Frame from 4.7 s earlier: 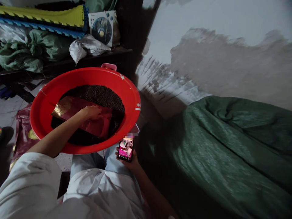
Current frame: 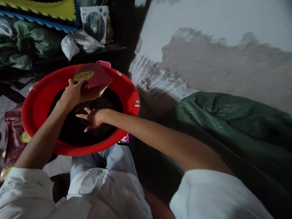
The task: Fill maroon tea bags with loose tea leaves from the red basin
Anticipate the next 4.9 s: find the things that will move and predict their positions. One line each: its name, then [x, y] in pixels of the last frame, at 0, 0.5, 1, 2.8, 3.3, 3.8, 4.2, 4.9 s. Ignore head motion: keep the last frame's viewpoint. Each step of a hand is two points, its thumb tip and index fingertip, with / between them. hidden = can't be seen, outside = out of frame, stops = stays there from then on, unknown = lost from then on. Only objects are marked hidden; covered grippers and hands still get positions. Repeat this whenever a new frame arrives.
maroon tea bag with gold label: [91, 81] [92, 83] [94, 87] [95, 83] [93, 83] [95, 87] [95, 89] [96, 90]
left hand: [89, 96]/[84, 80] [91, 100]/[87, 83] [94, 100]/[101, 78] [96, 99]/[98, 85] [89, 92]/[94, 82] [90, 93]/[95, 84] [92, 98]/[97, 88] [93, 101]/[98, 92]
right hand: [86, 133]/[77, 116] [97, 144]/[90, 135] [99, 143]/[93, 139] unknown

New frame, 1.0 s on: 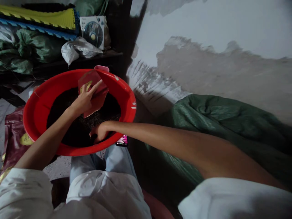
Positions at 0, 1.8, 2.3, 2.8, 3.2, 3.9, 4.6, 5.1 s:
maroon tea bag with gold label: [93, 90] [95, 87] [92, 87] [94, 90] [94, 92] [95, 93] [93, 89] [70, 63]
left hand: [93, 103]/[100, 82] [95, 102]/[98, 88] [89, 94]/[94, 85] [89, 96]/[94, 88] [91, 101]/[97, 92] [92, 104]/[97, 95] [86, 92]/[90, 87] [57, 70]/[61, 60]

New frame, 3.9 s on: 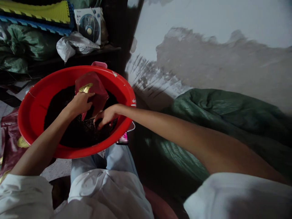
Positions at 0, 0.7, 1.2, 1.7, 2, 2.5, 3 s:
maroon tea bag with gold label: [92, 91] [89, 87] [62, 60] [84, 84] [96, 95] [95, 98] [91, 96]
left hand: [90, 103]/[94, 94] [82, 91]/[87, 86] [48, 68]/[52, 57] [75, 79]/[80, 70] [88, 91]/[95, 82] [90, 96]/[98, 89] [94, 99]/[101, 93]

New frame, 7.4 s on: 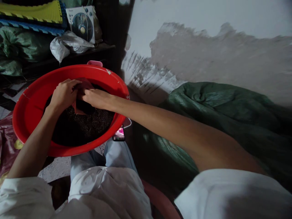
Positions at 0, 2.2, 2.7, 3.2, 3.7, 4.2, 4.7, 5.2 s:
left hand: [76, 90]/[82, 83] [69, 87]/[76, 79] [71, 88]/[77, 79] [74, 89]/[79, 79] [74, 91]/[83, 82] stops

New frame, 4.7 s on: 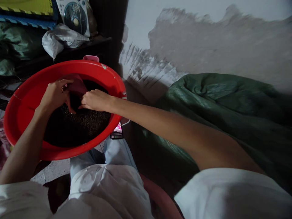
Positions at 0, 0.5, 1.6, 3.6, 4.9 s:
maroon tea bag with gold label: [75, 89] [75, 89] [77, 90] [76, 94] [63, 83]
left hand: [66, 92]/[74, 81] [66, 91]/[74, 80] [66, 92]/[74, 80] [71, 96]/[78, 86] [74, 103]/[66, 86]
right hand: [80, 106]/[83, 104] [82, 110]/[87, 105] [118, 127]/[117, 112] [92, 138]/[92, 133] unknown

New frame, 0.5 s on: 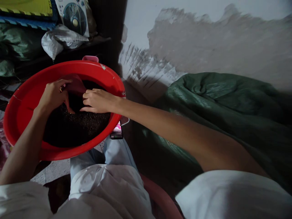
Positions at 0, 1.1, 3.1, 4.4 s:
maroon tea bag with gold label: [74, 89] [76, 91] [75, 95] [62, 84]
left hand: [65, 91]/[73, 81] [66, 92]/[73, 80] [71, 96]/[77, 86] [73, 103]/[66, 87]
right hand: [81, 110]/[87, 105] [117, 127]/[116, 112] [91, 138]/[91, 133] unknown

